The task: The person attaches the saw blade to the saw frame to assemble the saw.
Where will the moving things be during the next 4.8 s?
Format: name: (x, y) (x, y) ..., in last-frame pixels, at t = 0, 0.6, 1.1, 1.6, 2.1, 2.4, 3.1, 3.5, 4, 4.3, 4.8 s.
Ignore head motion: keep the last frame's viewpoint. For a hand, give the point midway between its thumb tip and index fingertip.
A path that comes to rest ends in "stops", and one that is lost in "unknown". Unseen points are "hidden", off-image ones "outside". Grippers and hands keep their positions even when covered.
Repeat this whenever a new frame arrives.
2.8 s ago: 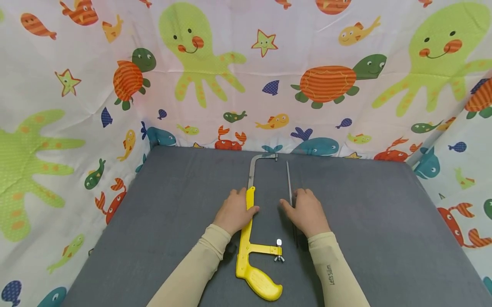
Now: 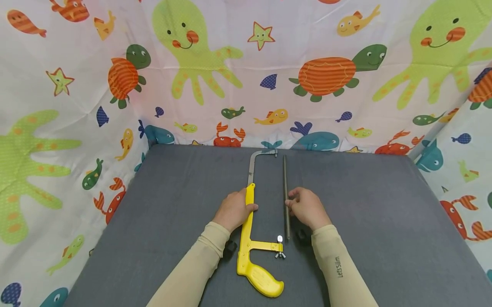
thin metal saw blade: (286, 198) (283, 197) (281, 194) stops
right hand: (288, 199) (286, 198) (284, 197) (282, 197) (282, 198) (281, 198) (280, 199) (281, 198) (281, 199) (281, 204) (284, 232)

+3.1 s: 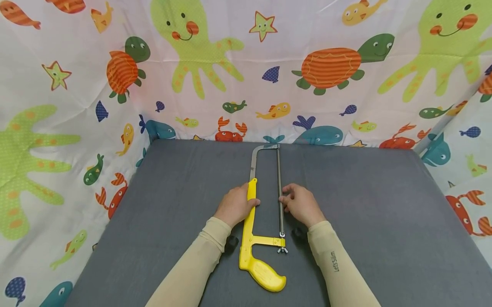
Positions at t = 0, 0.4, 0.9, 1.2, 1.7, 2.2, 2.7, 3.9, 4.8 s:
right hand: (282, 194) (283, 193) (283, 195) (284, 199) (287, 228) (286, 243) (286, 243) (280, 249) (284, 248)

